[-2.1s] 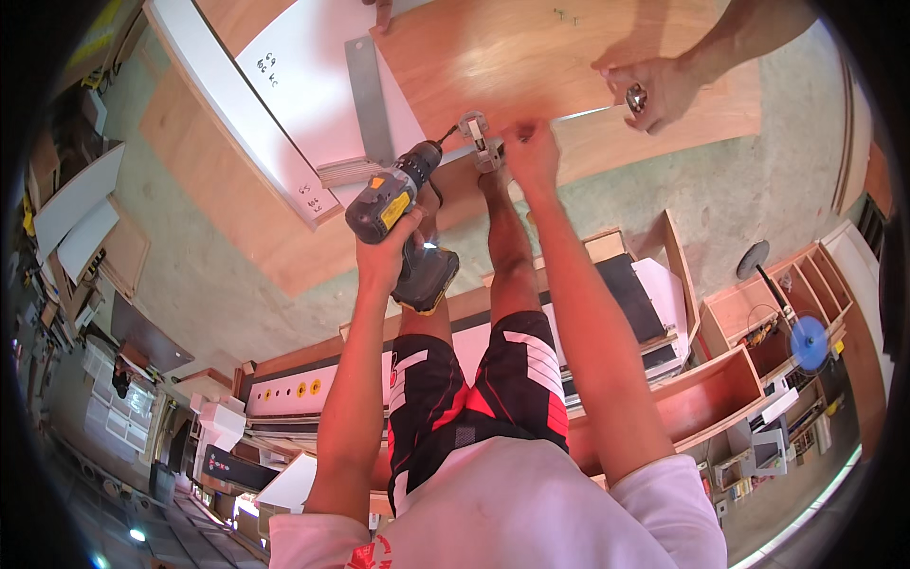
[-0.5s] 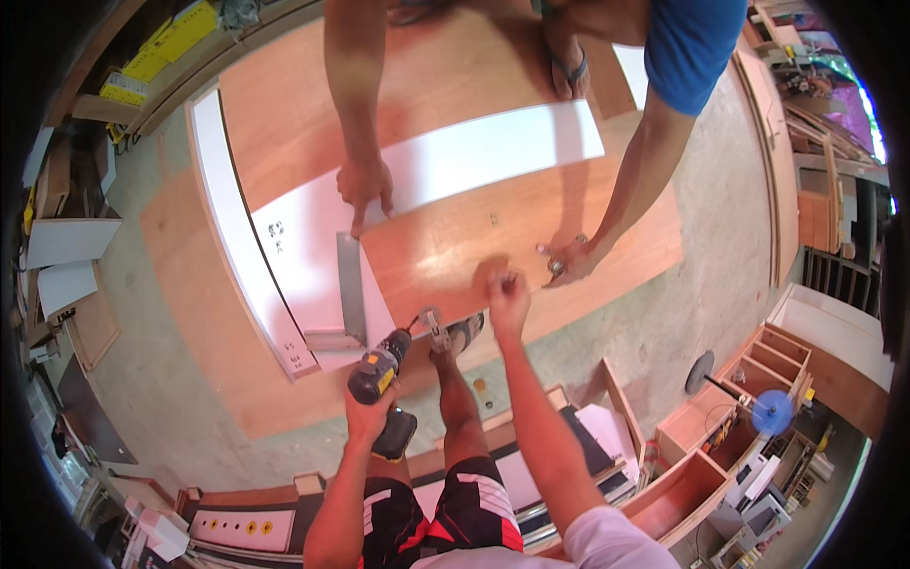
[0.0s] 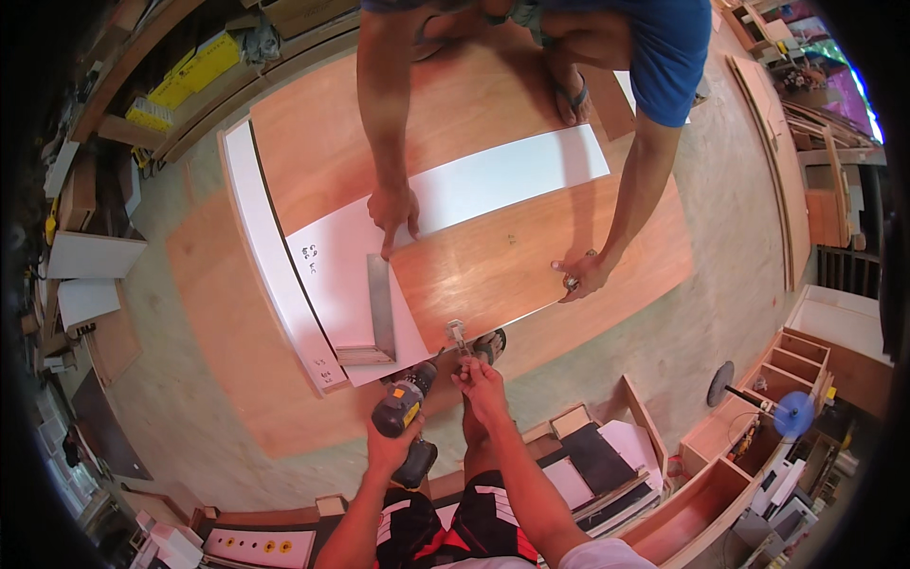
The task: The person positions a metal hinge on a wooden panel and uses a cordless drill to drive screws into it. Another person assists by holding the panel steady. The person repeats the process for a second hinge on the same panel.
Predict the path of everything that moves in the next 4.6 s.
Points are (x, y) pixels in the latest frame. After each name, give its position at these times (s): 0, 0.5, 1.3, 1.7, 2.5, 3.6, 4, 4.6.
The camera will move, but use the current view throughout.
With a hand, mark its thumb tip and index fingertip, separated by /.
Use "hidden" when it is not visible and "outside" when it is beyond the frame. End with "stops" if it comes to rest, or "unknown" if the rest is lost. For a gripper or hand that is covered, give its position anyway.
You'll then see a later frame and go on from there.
grey and yellow cordless drill: (402, 404) (411, 405) (514, 413) (531, 413) (464, 409) (464, 383) stops
left hand: (421, 419)/(413, 409) (429, 424)/(422, 415) (527, 431)/(513, 387) (542, 432)/(530, 388) (481, 428)/(464, 388) (468, 403)/(446, 357) (468, 399)/(447, 352) (465, 396)/(444, 355)
right hand: (473, 360)/(463, 359) (487, 355)/(478, 358) (544, 361)/(538, 369) (553, 362)/(543, 363) (498, 349)/(488, 345) (459, 334)/(453, 342) (460, 332)/(455, 331) (458, 333)/(455, 334)

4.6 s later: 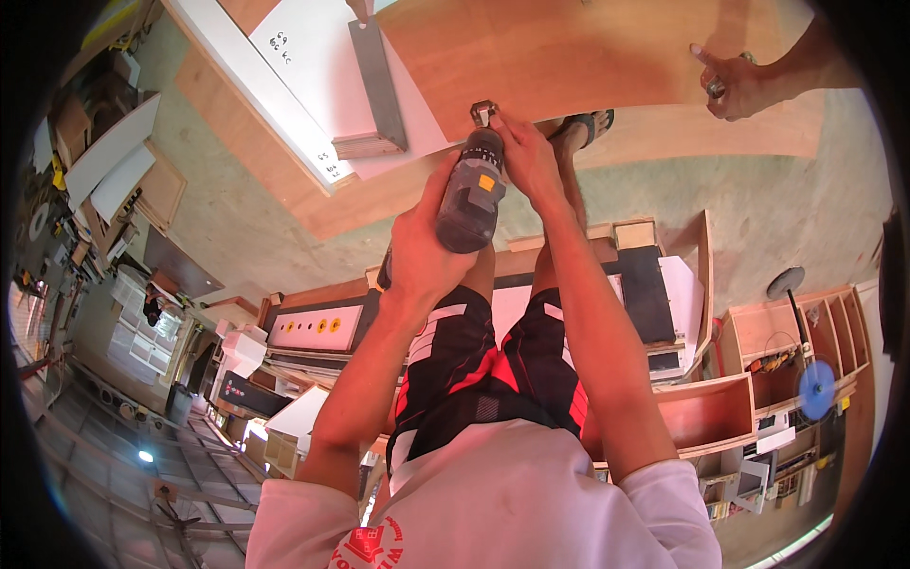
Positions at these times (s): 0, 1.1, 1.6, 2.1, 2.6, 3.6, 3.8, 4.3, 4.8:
grey and yellow cordless drill: (472, 196) (473, 202) (473, 200) (474, 200) (469, 186) (462, 192) (464, 190) (472, 180) (501, 168)
left hand: (478, 220)/(454, 156) (480, 230)/(457, 157) (481, 228)/(456, 156) (481, 227)/(455, 156) (482, 210)/(458, 144) (469, 215)/(454, 144) (474, 212)/(454, 143) (482, 202)/(462, 132) (506, 203)/(469, 139)
right hand: (492, 117)/(494, 115) (492, 124)/(492, 111) (493, 122)/(492, 111) (494, 124)/(492, 112) (510, 131)/(494, 137) (472, 135)/(466, 140) (474, 131)/(469, 139) (480, 124)/(473, 133) (510, 114)/(490, 127)

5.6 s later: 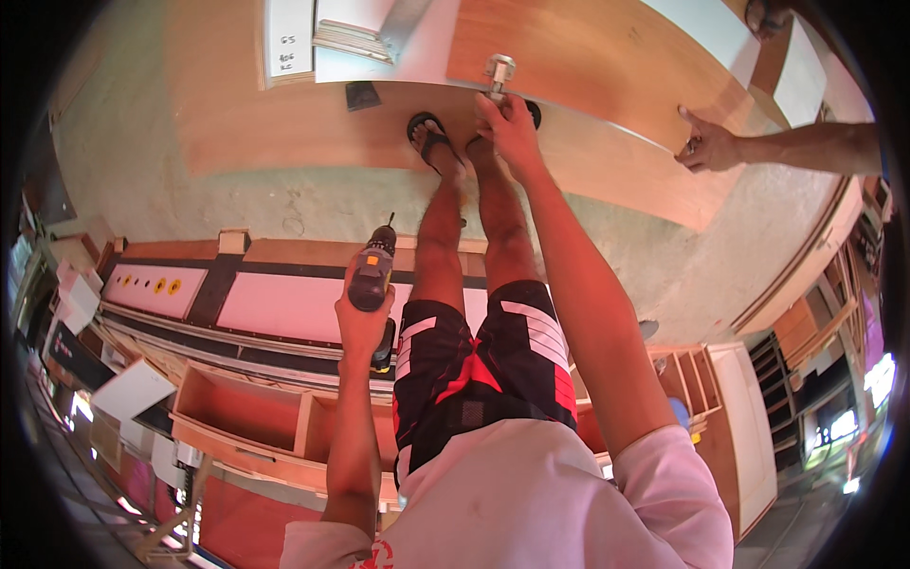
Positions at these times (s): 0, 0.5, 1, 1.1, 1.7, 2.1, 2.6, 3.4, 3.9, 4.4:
grey and yellow cordless drill: (373, 272) (414, 266) (577, 281) (619, 268) (646, 102) (651, 110) (612, 94) (643, 111) stops
metal cabinet hinge: (691, 147) (691, 147) (691, 147) (691, 147) (691, 147) (691, 147) (691, 147) (691, 147) (698, 127) (711, 176)
left hand: (391, 291)/(363, 255) (406, 281)/(387, 230) (530, 296)/(486, 225) (567, 277)/(517, 196) (610, 80)/(613, 68) (593, 107)/(583, 90) (555, 127)/(523, 108) (697, 137)/(690, 114) (681, 146)/(681, 126) (691, 167)/(699, 163)
right hand: (478, 98)/(487, 98) (536, 148)/(543, 147) (624, 42)/(633, 42) (619, 30)/(628, 26) (624, 53)/(628, 51) (658, 123)/(651, 122) (695, 204)/(686, 206) (696, 186)/(690, 181) (725, 214)/(717, 214) (720, 176)/(711, 185)

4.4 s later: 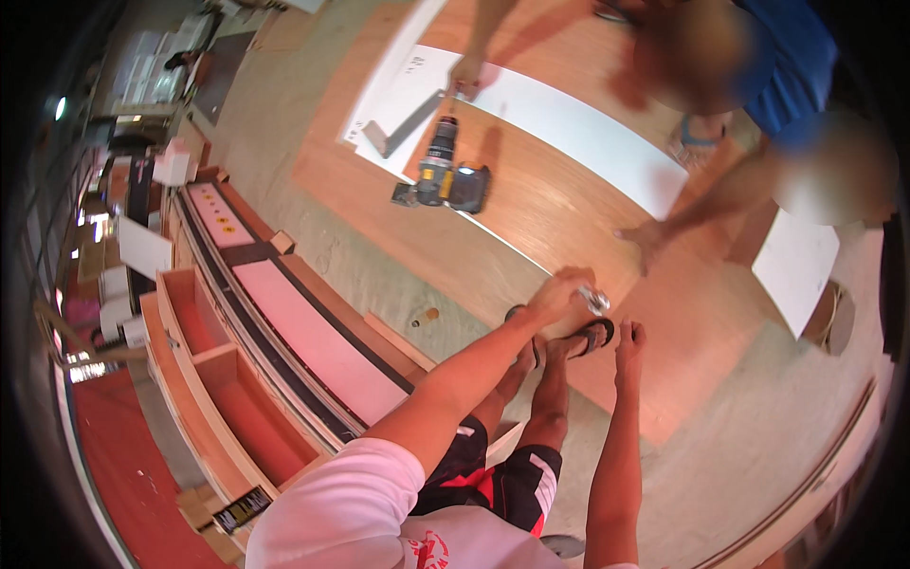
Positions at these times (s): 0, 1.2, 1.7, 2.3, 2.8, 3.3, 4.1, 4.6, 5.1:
grey and yellow cordless drill: (437, 174) (437, 174) (437, 174) (437, 174) (446, 162) (493, 343) (544, 368) (537, 365) (528, 350)
metal cabinet hinge: (593, 299) (606, 241) (603, 248) (599, 258) stops
left hand: (581, 295)/(590, 291) (484, 367)/(475, 349) (461, 252)/(442, 228) (467, 194)/(457, 178) (465, 189)/(448, 164) (481, 375)/(490, 333) (521, 391)/(538, 348) (525, 395)/(542, 351) (507, 383)/(526, 341)
right hand: (625, 318)/(619, 331) (602, 240)/(620, 249) (592, 233)/(591, 221) (563, 213)/(563, 197) (535, 288)/(539, 287) (587, 337)/(582, 327) (607, 362)/(606, 353) (602, 366)/(602, 356) (599, 354)/(597, 348)

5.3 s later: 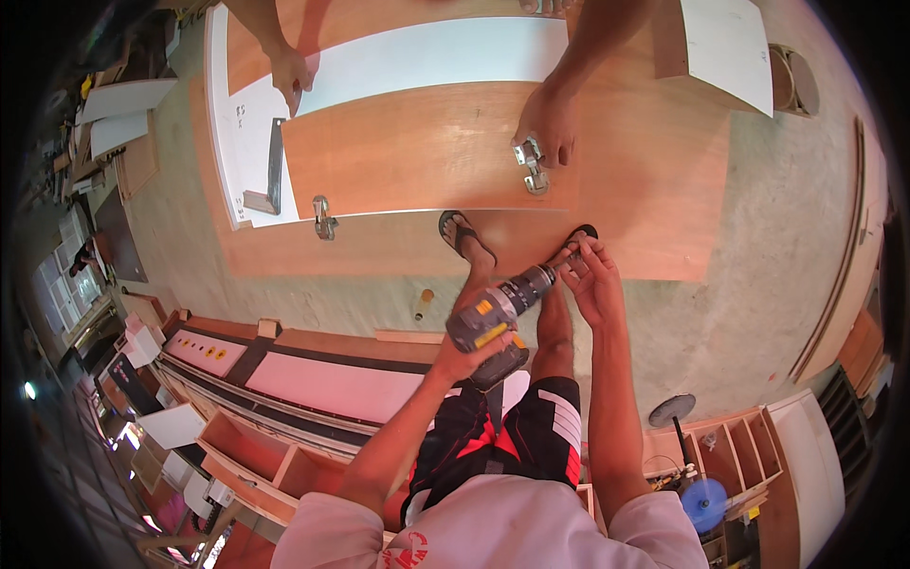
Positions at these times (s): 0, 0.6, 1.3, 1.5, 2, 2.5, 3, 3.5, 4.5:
grey and yellow cordless drill: (491, 313) (398, 292) (381, 302) (383, 301) (399, 298) stops
metal cabinet hinge: (530, 165) (542, 194) (558, 185) (553, 195) (527, 192) stops
small screw: (573, 256) (508, 199) (491, 202) (504, 205) (532, 201) (541, 206) (535, 204) stops
left hand: (508, 337)/(504, 300) (416, 323)/(431, 284) (393, 332)/(412, 298) (400, 331)/(417, 293) (418, 331)/(434, 289) (423, 331)/(437, 289) (418, 331)/(432, 291) (418, 331)/(431, 284) (419, 329)/(432, 298)
right hand: (587, 246)/(583, 239) (558, 173)/(553, 169) (540, 192)/(569, 199) (534, 199)/(560, 208) (535, 205)/(540, 213) (529, 200)/(525, 210) stops

